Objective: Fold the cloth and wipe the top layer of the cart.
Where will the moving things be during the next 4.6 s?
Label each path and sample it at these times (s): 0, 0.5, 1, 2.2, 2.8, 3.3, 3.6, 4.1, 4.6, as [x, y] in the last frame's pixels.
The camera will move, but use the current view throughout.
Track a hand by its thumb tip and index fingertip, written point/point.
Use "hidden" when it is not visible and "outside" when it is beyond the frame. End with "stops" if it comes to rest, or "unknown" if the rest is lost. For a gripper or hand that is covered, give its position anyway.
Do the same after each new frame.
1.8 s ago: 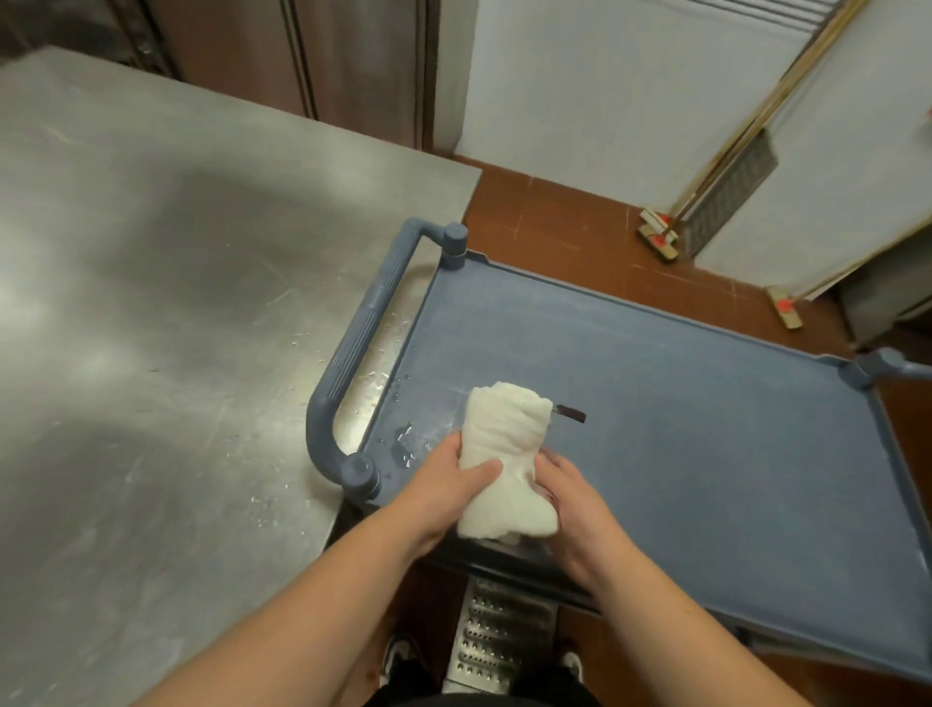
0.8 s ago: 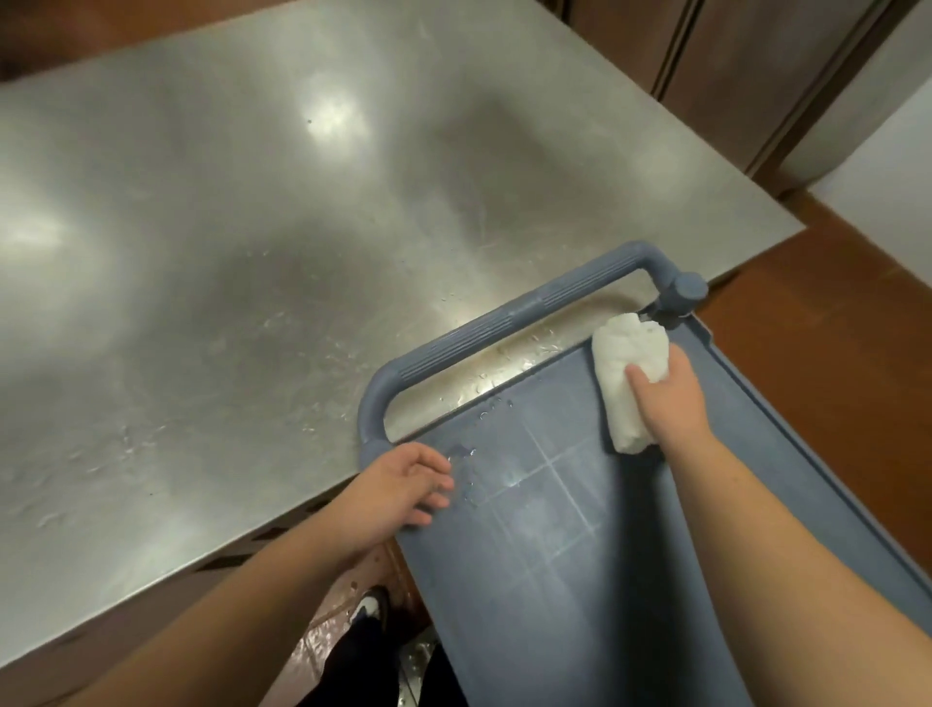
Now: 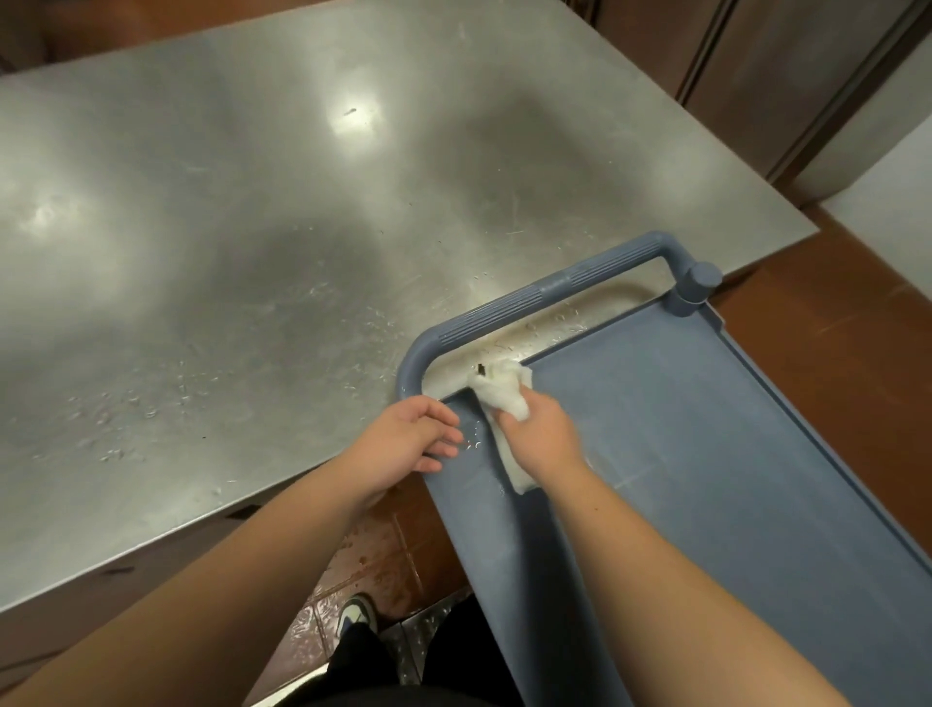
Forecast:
white folded cloth with black tag: [505, 415] [549, 403] [472, 428] [415, 429] [445, 429] [467, 466] [533, 393] [456, 420] [462, 476]
left hand: [439, 429]/[456, 425] [391, 446]/[405, 440] [386, 450]/[401, 442] [386, 455]/[401, 445] [371, 437]/[386, 437] [404, 459]/[409, 454] [408, 449]/[412, 450] [413, 450]/[404, 438] [412, 452]/[421, 442]
right hand: [502, 405]/[499, 401] [550, 396]/[544, 380] [469, 419]/[461, 409] [397, 422]/[422, 398] [443, 411]/[444, 417] [454, 461]/[458, 448] [543, 424]/[554, 376] [458, 442]/[450, 407] [471, 513]/[465, 458]

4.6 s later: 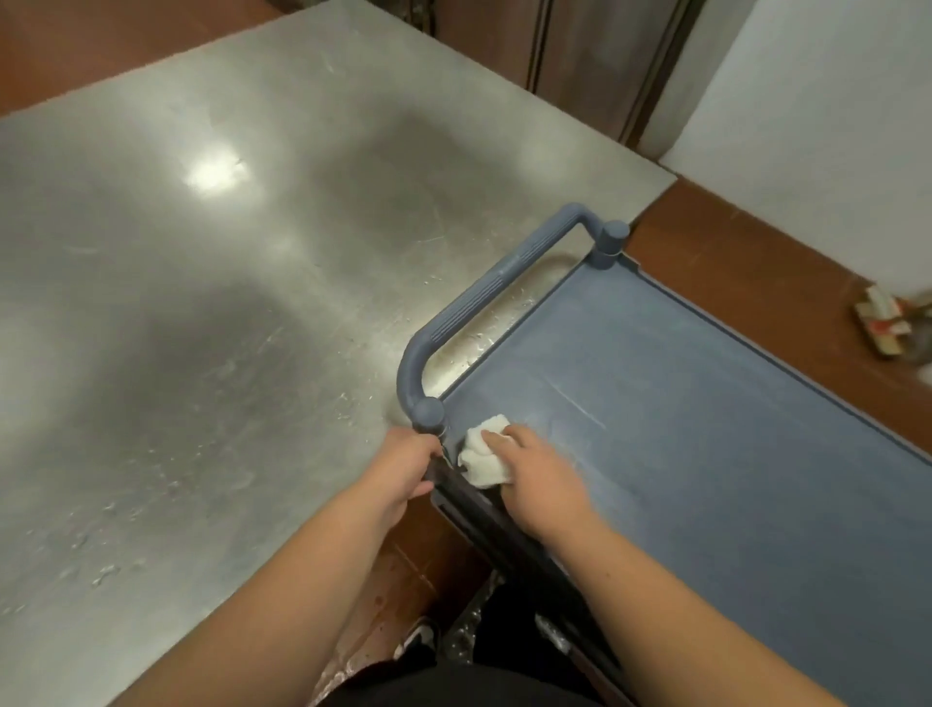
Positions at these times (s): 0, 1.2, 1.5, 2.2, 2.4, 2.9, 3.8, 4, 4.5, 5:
white folded cloth with black tag: [485, 452] outside [931, 647] outside outside outside outside outside outside outside
left hand: [437, 445]/[439, 436] outside outside outside outside outside outside outside outside outside
right hand: [505, 479]/[481, 437] outside/[923, 680] outside outside outside outside outside outside outside outside

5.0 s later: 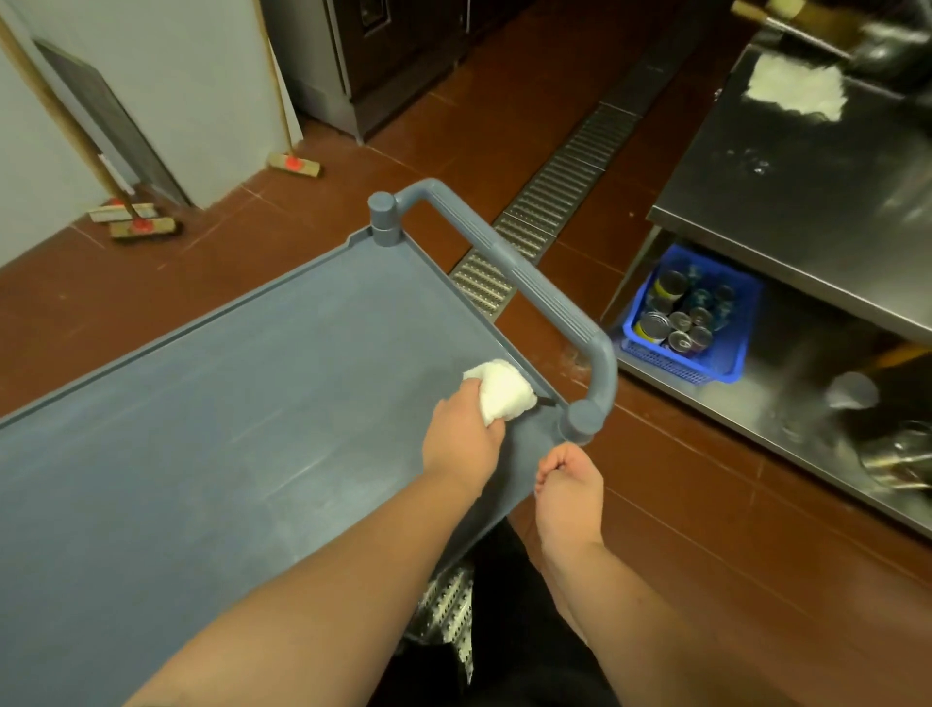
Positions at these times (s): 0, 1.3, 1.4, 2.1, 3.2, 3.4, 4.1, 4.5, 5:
white folded cloth with black tag: [499, 394] [279, 555] [209, 610] [111, 652] [90, 574] [103, 547] [67, 565] [252, 363] [184, 444]
left hand: [494, 413]/[482, 382] [246, 576]/[235, 559] [180, 633]/[166, 629] [101, 654]/[90, 634] [63, 598]/[44, 601] [81, 567]/[60, 564] [55, 581]/[21, 593] [267, 382]/[232, 373] [180, 463]/[149, 463]
right hand: [551, 496]/[541, 478] [500, 440]/[484, 423] [464, 466]/[449, 450] [365, 473]/[357, 452] [211, 466]/[215, 407] [209, 465]/[213, 403] [270, 441]/[236, 400] [321, 364]/[287, 327] [262, 406]/[228, 377]

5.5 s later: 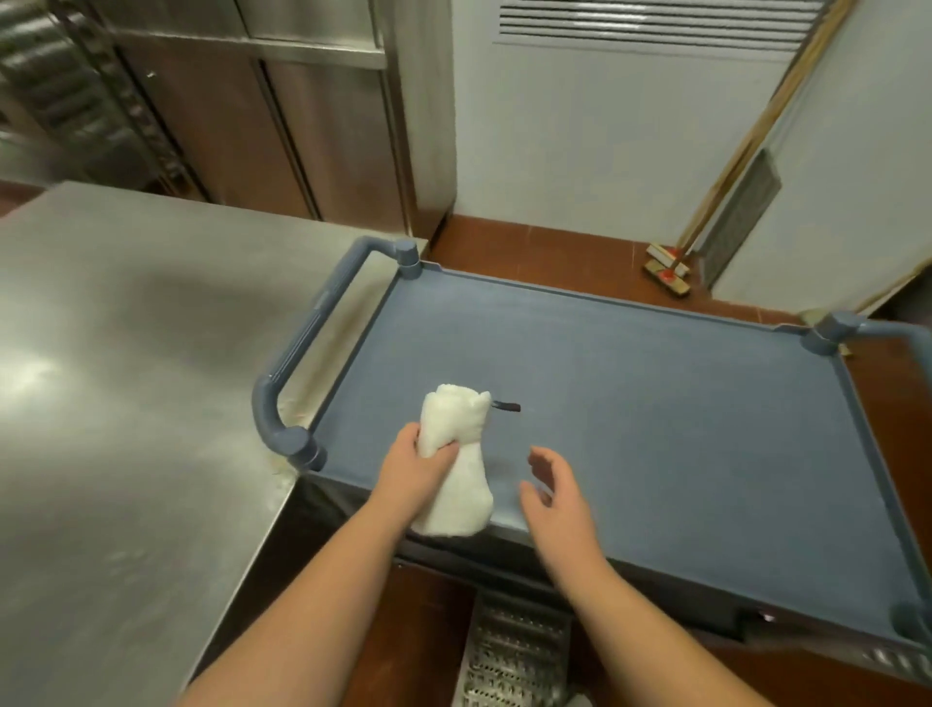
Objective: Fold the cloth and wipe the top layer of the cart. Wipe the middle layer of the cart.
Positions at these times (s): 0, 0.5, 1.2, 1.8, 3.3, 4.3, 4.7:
white folded cloth with black tag: [454, 461] [351, 611] [655, 685] [674, 698] [705, 581] [551, 543] [469, 523]
left hand: [456, 444]/[441, 434] [350, 563]/[369, 537] [639, 663]/[601, 609] outside/[635, 692] [540, 549]/[549, 545] [434, 535]/[437, 531] [388, 545]/[387, 539]
right hand: [522, 486]/[526, 452] [339, 628]/[370, 560] outside [671, 688]/[639, 671] [720, 594]/[740, 562] [552, 550]/[558, 555] [470, 532]/[477, 529]

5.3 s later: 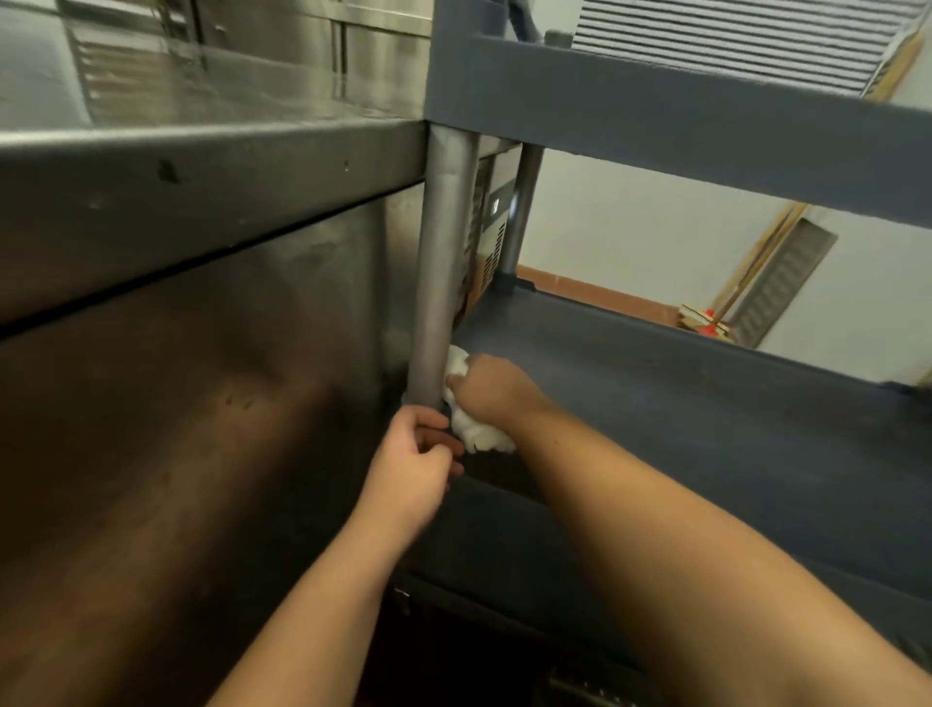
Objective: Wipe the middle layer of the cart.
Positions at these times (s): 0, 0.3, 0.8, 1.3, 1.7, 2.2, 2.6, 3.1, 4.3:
white folded cloth with black tag: [462, 399] [497, 402] [763, 457] outside outside [621, 399] [482, 368] [637, 402] [847, 452]
left hand: [436, 455]/[448, 426] [475, 456]/[489, 429] [663, 451]/[685, 432] [836, 481]/[867, 466] [746, 445]/[771, 431] [517, 412]/[525, 392] [458, 418]/[467, 394] [586, 448]/[608, 422] [610, 427]/[631, 409]
right hand: [455, 375]/[465, 378] [500, 383]/[502, 381] [795, 474]/[786, 411] outside outside [626, 389]/[637, 407] [478, 358]/[486, 376] [646, 413]/[648, 399] [848, 467]/[853, 478]

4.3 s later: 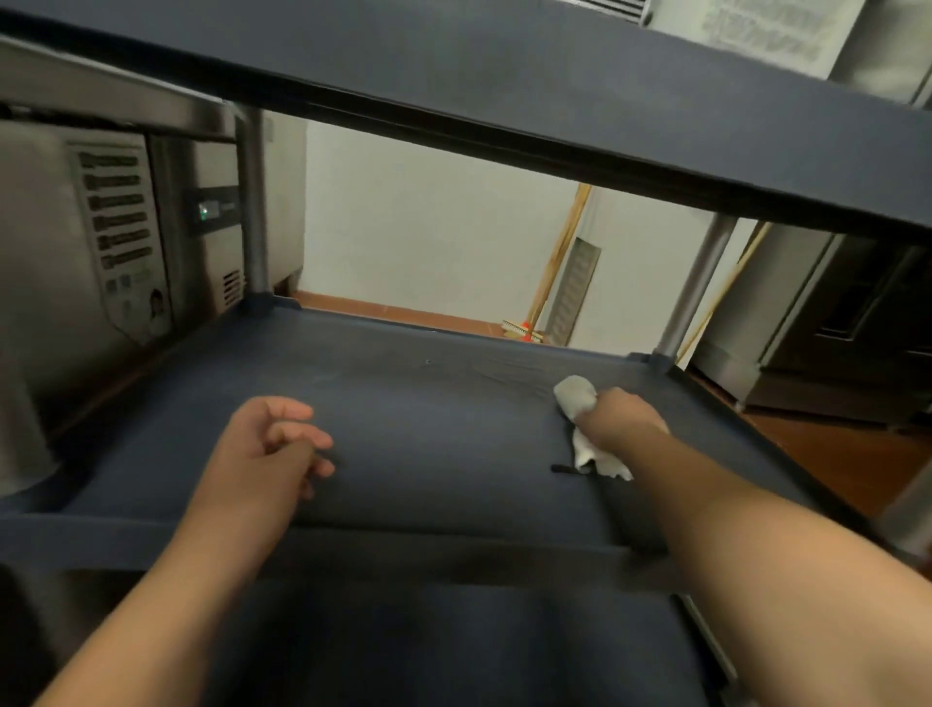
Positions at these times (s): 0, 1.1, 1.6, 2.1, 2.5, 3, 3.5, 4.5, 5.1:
white folded cloth with black tag: [584, 421] [327, 388] [681, 422] [729, 426] [498, 389] [196, 338] [428, 370] [649, 398] [335, 345]
left hand: [301, 443]/[313, 414] [180, 475]/[194, 446] [501, 426]/[519, 404] [467, 407]/[483, 381] [306, 375]/[312, 357] [174, 371]/[166, 349] [286, 383]/[286, 367] [424, 375]/[429, 348] [152, 354]/[147, 313]
right hand: [586, 436]/[593, 446] [341, 393]/[352, 382] [690, 436]/[696, 443] [733, 417]/[747, 439] [497, 396]/[504, 398] [200, 343]/[224, 356] [437, 365]/[440, 372] [634, 399]/[656, 413] [333, 349]/[342, 346]

